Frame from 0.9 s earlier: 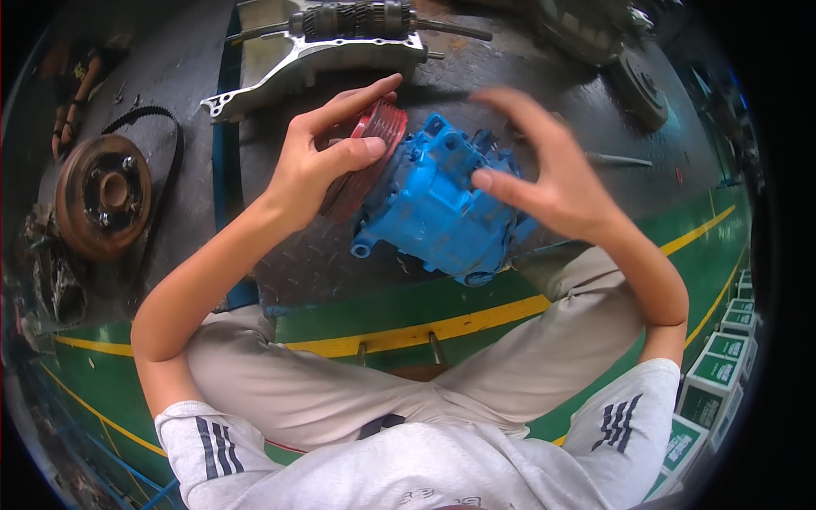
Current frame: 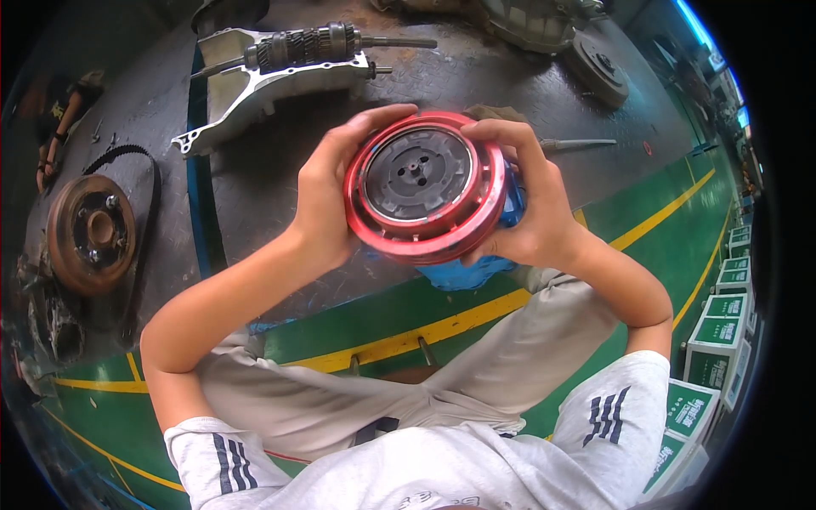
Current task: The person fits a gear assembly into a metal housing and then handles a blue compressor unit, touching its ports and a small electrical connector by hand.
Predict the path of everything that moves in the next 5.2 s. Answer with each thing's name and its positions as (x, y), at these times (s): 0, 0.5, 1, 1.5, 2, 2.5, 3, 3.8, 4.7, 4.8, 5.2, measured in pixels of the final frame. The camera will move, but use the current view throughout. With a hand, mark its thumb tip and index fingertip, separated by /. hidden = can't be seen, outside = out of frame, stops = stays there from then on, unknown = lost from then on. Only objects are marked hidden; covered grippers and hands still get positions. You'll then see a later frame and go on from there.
blue compressor with red pulley: (431, 194) (375, 167) (324, 176) (332, 198) (339, 204) (363, 208) (381, 223) (357, 217) (376, 231) (374, 227) (370, 221)
left hand: (359, 110)/(412, 115) (304, 89)/(340, 63) (232, 118)/(288, 83) (230, 169)/(275, 103) (81, 241)/(157, 172) (251, 121)/(370, 94) (204, 155)/(264, 100) (221, 262)/(307, 115) (407, 392)/(420, 394) (384, 378)/(403, 363) (356, 30)/(428, 107)
right hand: (456, 261)/(473, 127) (395, 255)/(436, 85) (388, 271)/(352, 68) (391, 244)/(367, 127) (394, 231)/(378, 146) (406, 224)/(389, 148) (412, 226)/(396, 160) (402, 227)/(386, 154) (415, 225)/(397, 162) (412, 225)/(395, 160) (412, 235)/(385, 157)

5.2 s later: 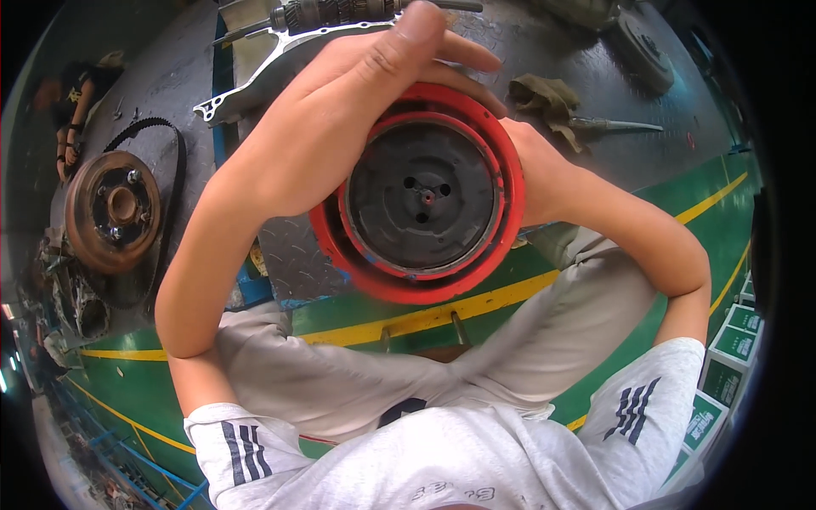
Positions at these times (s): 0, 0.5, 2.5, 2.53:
left hand: outside/(486, 70) (412, 241)/(445, 127) (421, 250)/(383, 73) (419, 249)/(382, 73)
right hand: (459, 210)/(432, 124) (481, 225)/(445, 132) (485, 266)/(435, 98) (486, 266)/(434, 98)

